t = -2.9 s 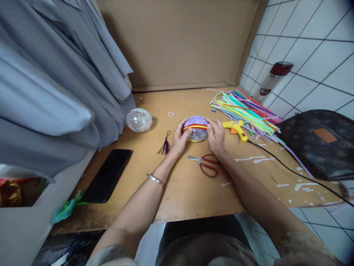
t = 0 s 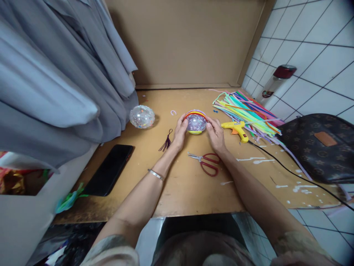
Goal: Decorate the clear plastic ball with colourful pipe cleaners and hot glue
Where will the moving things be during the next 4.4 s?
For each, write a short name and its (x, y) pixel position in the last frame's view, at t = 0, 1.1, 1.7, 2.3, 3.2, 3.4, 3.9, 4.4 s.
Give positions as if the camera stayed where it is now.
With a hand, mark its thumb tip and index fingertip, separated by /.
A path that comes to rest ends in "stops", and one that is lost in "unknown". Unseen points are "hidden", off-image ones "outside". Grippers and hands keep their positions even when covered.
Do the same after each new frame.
right hand: (208, 123)/(203, 117) (208, 123)/(205, 117) (209, 125)/(205, 124) (208, 125)/(205, 125) (209, 125)/(206, 126) (216, 120)/(213, 121) (248, 107)/(244, 108) (247, 106)/(248, 108)

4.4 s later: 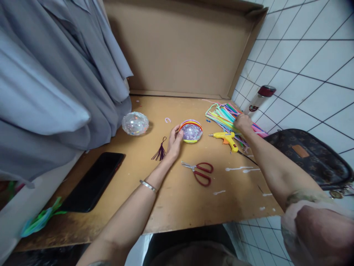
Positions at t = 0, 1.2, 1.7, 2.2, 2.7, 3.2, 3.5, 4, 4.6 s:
teal pipe cleaner: hidden (300, 58) (208, 128) (213, 132) (193, 144) (193, 146) (194, 146) (192, 148) (189, 166)
left hand: (182, 130)/(180, 126) (175, 130)/(175, 127) (174, 129)/(181, 132) (177, 128)/(181, 136) (182, 131)/(184, 138) (183, 132)/(188, 135) (185, 133)/(190, 135) (186, 132)/(189, 136) (198, 140)/(195, 147)
right hand: (237, 118)/(237, 119) (275, 74)/(273, 75) (206, 126)/(208, 130) (213, 129)/(212, 123) (200, 141)/(195, 133) (200, 143)/(195, 134) (200, 142)/(196, 138) (197, 144)/(195, 144) (201, 136)/(197, 137)

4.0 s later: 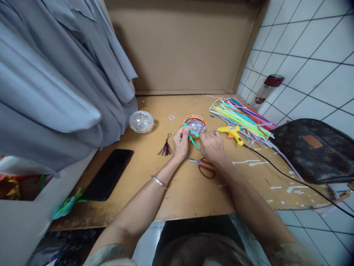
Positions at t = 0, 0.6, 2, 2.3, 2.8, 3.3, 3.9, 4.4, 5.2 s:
teal pipe cleaner: (196, 143) (193, 160) (193, 165) (185, 168) (188, 168) stops
yellow hot glue gun: (232, 133) (232, 133) (232, 133) (230, 132) (233, 120) (220, 126) stops
left hand: (189, 126)/(192, 131) (201, 134)/(198, 141) (198, 131)/(196, 138) (199, 132)/(197, 138) (197, 129)/(196, 134) stops
right hand: (201, 139)/(199, 139) (204, 130)/(201, 131) (222, 127)/(223, 127) (226, 135)/(237, 133) (227, 127)/(232, 125) (215, 132)/(221, 128) stops

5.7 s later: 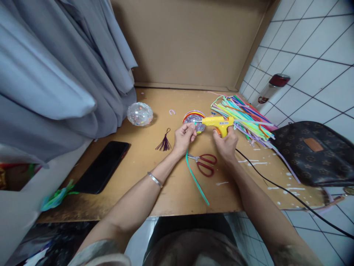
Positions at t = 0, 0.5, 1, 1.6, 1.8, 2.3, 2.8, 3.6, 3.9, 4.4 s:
teal pipe cleaner: (188, 163) (188, 163) (188, 163) (188, 164) (188, 163) (188, 164) (190, 164) (189, 164) (188, 162) (183, 152)
yellow hot glue gun: (220, 123) (221, 124) (222, 123) (221, 123) (221, 124) (220, 124) (224, 122) (233, 125) (229, 128) (229, 130)
left hand: (197, 123)/(196, 128) (198, 123)/(197, 128) (197, 123)/(196, 128) (197, 123)/(196, 128) (197, 122)/(195, 128) (197, 123)/(196, 129) (198, 124)/(197, 130) (197, 124)/(195, 129) (194, 123)/(193, 127) (178, 114)/(178, 120)
right hand: (215, 130)/(220, 126) (215, 130)/(220, 125) (216, 130)/(221, 127) (216, 130)/(221, 126) (216, 130)/(221, 127) (215, 131)/(220, 127) (217, 129)/(221, 128) (228, 129)/(233, 129) (226, 131)/(232, 132) (210, 147)/(205, 139)

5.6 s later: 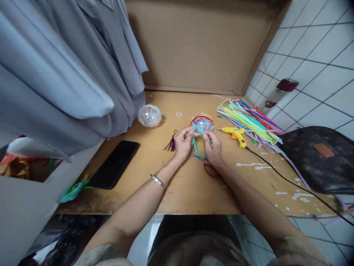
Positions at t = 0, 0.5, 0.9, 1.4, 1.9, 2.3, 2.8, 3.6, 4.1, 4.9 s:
right hand: (204, 134)/(200, 136) (203, 134)/(200, 138) (203, 135)/(200, 138) (203, 135)/(199, 138) (202, 135)/(199, 137) (201, 135)/(199, 139) (201, 135)/(199, 140) (199, 137)/(198, 141) stops

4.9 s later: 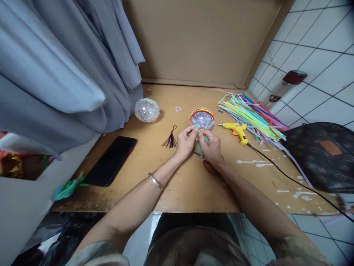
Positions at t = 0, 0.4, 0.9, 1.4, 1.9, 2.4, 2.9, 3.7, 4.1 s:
teal pipe cleaner: (199, 146) (201, 145) (206, 144) (206, 144) (205, 145) (208, 142) (215, 138) (206, 150) (207, 151)
left hand: (202, 127)/(200, 132) (203, 128)/(202, 133) (207, 131)/(207, 135) (206, 132)/(207, 134) (206, 133)/(206, 135) (205, 131)/(206, 137) (212, 138)/(209, 142) (205, 132)/(202, 137) (209, 134)/(203, 137)
right hand: (199, 134)/(197, 139) (203, 130)/(200, 127) (203, 127)/(201, 128) (203, 129)/(202, 129) (204, 130)/(204, 132) (209, 124)/(211, 128) (225, 117)/(228, 123) (202, 130)/(205, 133) (204, 131)/(205, 132)

